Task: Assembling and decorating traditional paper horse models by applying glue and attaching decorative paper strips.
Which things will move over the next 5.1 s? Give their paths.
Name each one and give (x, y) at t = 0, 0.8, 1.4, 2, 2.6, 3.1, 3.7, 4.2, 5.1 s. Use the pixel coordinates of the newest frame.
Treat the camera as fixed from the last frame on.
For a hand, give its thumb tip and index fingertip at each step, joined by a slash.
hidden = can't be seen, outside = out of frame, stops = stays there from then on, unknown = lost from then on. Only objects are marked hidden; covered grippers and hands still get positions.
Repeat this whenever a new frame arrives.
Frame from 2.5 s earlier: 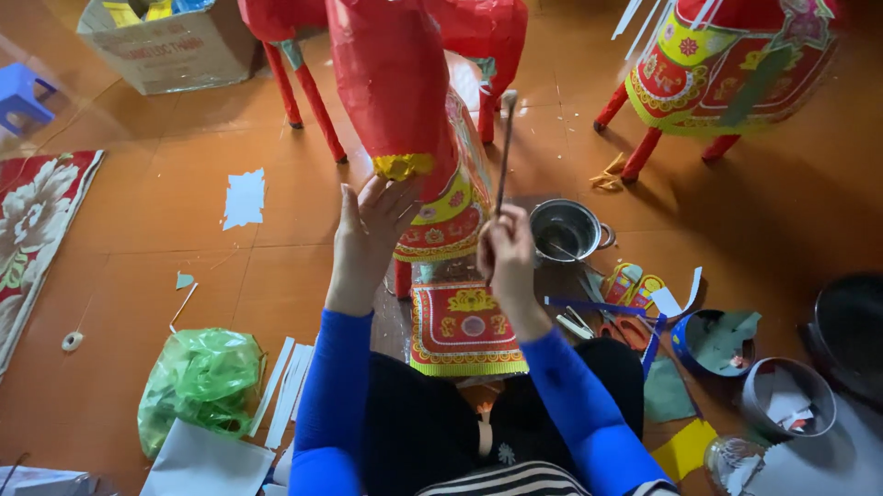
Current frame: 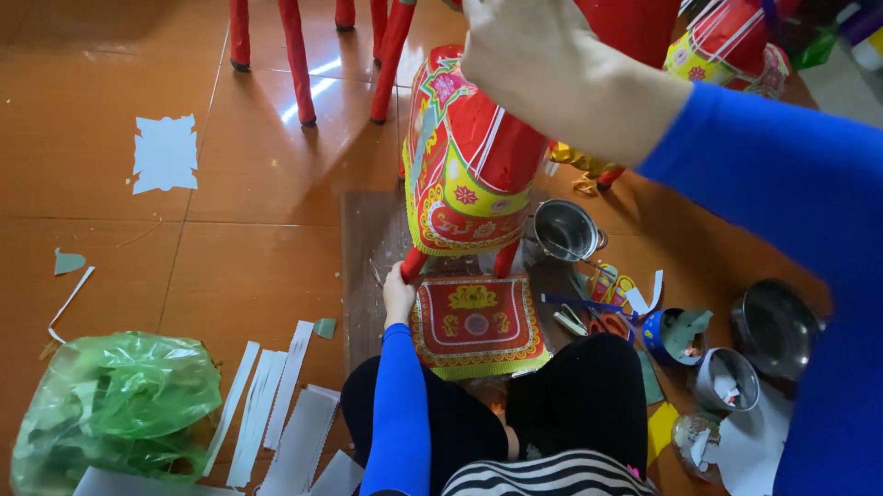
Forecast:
wooden glue brush: hidden hidden (529, 158) (526, 204) (529, 207) (553, 238) (578, 241) stops
red paper horse with gold muzzle: (476, 145) (476, 149) (459, 161) (467, 159) (475, 164) (480, 201) stops
left hand: (422, 276)/(406, 260) (424, 280)/(394, 250) (421, 265)/(402, 246) (423, 265)/(405, 251) (428, 267)/(412, 254) (375, 318)/(361, 312) outside outside outside
right hand: (527, 36)/(525, 30) (737, 184)/(741, 166) (551, 201)/(553, 194) (544, 247)/(542, 239) (540, 241)/(539, 233) (572, 264)/(565, 257) (570, 324)/(568, 316) (577, 319)/(574, 317) (581, 316)/(581, 316)

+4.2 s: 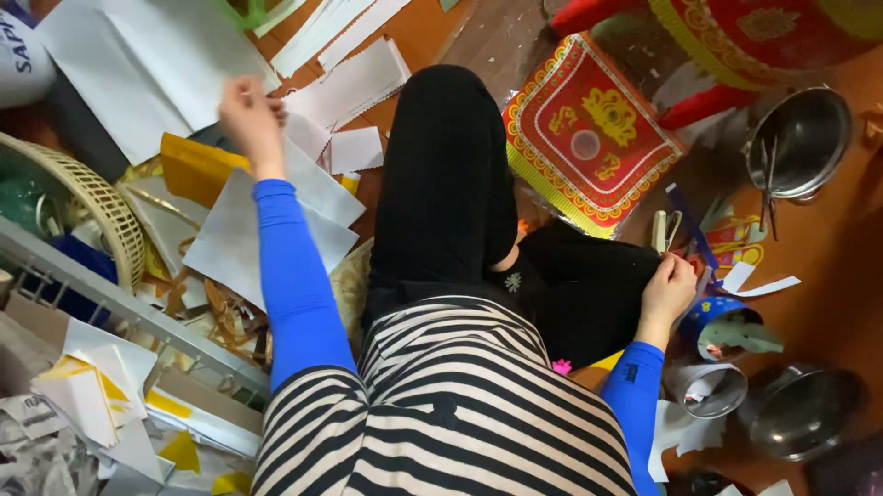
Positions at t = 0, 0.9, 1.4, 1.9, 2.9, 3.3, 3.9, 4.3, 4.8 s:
long blue serrated paper strip: hidden hidden hidden (680, 343) (581, 191) (583, 258) (634, 192) (709, 230) (791, 130)
left hand: (257, 80)/(263, 80) (263, 108)/(262, 87) (470, 45)/(478, 27) (520, 81)/(520, 72) (552, 155)/(557, 160) (562, 202)/(599, 184) (548, 152)/(554, 157) (514, 122)/(520, 119) outside
right hand: (670, 257)/(667, 253) (676, 258)/(674, 260) (686, 385)/(680, 377) (678, 302)/(692, 301) (654, 243)/(650, 230) (600, 239)/(592, 234) (727, 296)/(800, 249) outside outside

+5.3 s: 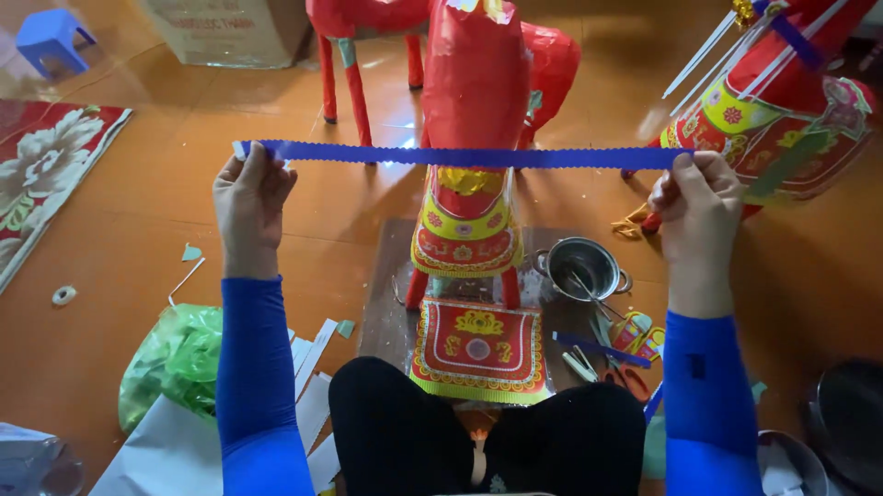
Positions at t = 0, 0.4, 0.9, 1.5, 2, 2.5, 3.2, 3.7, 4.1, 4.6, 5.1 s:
long blue serrated paper strip: (466, 157) (469, 170) (474, 167) (439, 183) (451, 167) (451, 165) hidden hidden hidden (457, 145) (457, 145)
white paper fringe tassel: (326, 339) (326, 339) (326, 339) (326, 339) (326, 339) (326, 339) (326, 339) (326, 339) (212, 397) (215, 346) (450, 335)
left hand: (252, 147)/(261, 150) (276, 162)/(285, 163) (388, 131)/(383, 138) (408, 130)/(404, 128) (405, 129)/(422, 120) (413, 154)/(429, 149) (255, 284)/(257, 281) (253, 355)/(260, 354) (233, 324)/(221, 320) (251, 320)/(253, 314) (443, 321)/(444, 314)
right hand: (685, 157)/(687, 166) (668, 172)/(670, 178) (576, 143)/(580, 148) (482, 132)/(486, 138) (506, 125)/(500, 111) (507, 124)/(489, 110) (509, 283)/(500, 281) (578, 372)/(558, 361) (570, 367)/(551, 357) (553, 368)/(546, 363) (450, 329)/(455, 321)

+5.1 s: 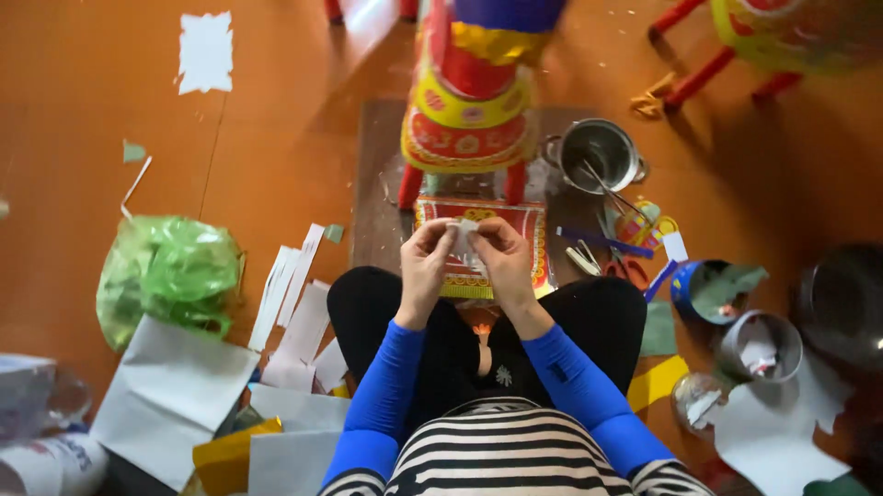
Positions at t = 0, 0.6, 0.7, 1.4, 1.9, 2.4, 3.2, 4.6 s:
white paper fringe tassel: (465, 245) (489, 278) (485, 277) (495, 240) (519, 241) (486, 250) (460, 267) (521, 203)
loose thin white paper strips: hidden (258, 273) (254, 269) (279, 298) stops
left hand: (457, 231)/(459, 223) (262, 276)/(257, 269) (279, 263)/(243, 255) (511, 241)/(504, 237) (254, 269)/(248, 260) (456, 260)/(456, 244) (455, 247)/(453, 248) (503, 231)/(505, 207)
right hand: (465, 238)/(471, 229) (550, 221)/(542, 232) (551, 220)/(539, 232) (518, 239)/(516, 234) (542, 235)/(541, 228) (520, 259)/(519, 251) (562, 210)/(562, 196) (541, 203)/(530, 199)

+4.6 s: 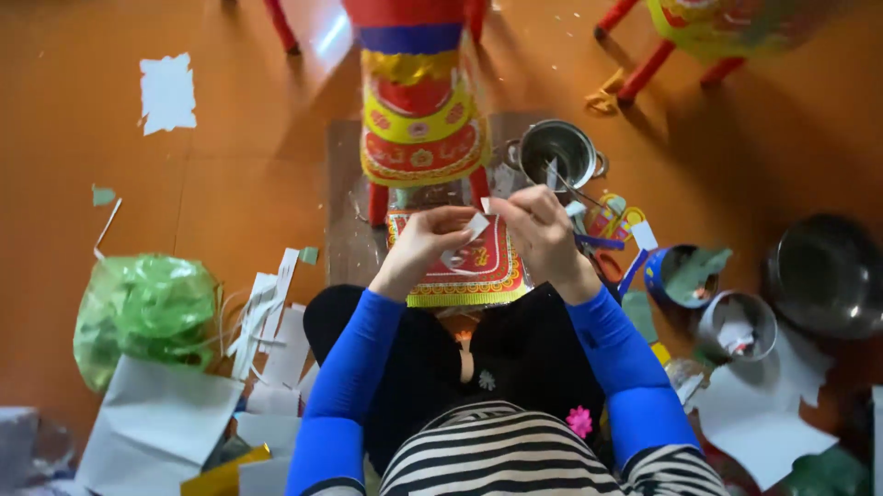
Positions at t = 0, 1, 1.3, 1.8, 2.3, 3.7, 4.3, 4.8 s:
white paper fringe tassel: (490, 209) (521, 214) (488, 187) (427, 138) (442, 125) hidden hidden hidden
white paper fringe tassel: (469, 234) (359, 152) (323, 205) (390, 172) (355, 111) hidden hidden hidden
left hand: (469, 236)/(471, 212) (359, 151)/(347, 124) (350, 75)/(331, 47) (357, 85)/(341, 37) (341, 83)/(326, 26) (443, 305)/(445, 298) (437, 306)/(435, 301) (446, 313)/(446, 310)
right hand: (498, 204)/(487, 200) (503, 143)/(504, 138) (461, 50)/(462, 33) (454, 50)/(448, 30) (464, 55)/(451, 20) (647, 354)/(645, 356) (704, 422)/(710, 420) (684, 408)/(683, 412)

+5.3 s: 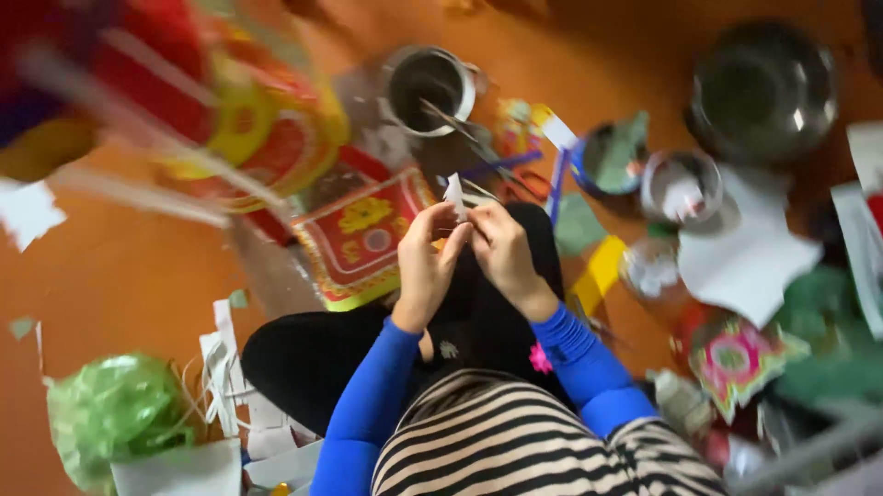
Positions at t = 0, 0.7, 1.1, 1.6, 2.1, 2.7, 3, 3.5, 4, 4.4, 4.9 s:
white feathered paper cutout: (455, 197) (342, 261) (184, 216) outside outside outside outside outside outside stops
left hand: (469, 227)/(454, 205) (346, 253)/(342, 246) (225, 217)/(183, 206) (90, 66)/outside (17, 50)/outside outside outside (43, 82)/outside (97, 156)/(31, 94) (79, 174)/(10, 108) (137, 251)/(99, 217)
right hand: (469, 224)/(463, 216) (350, 246)/(338, 233) (185, 176)/(192, 166) outside outside outside outside (91, 32)/outside outside (161, 96)/(59, 15) (452, 157)/(445, 132)

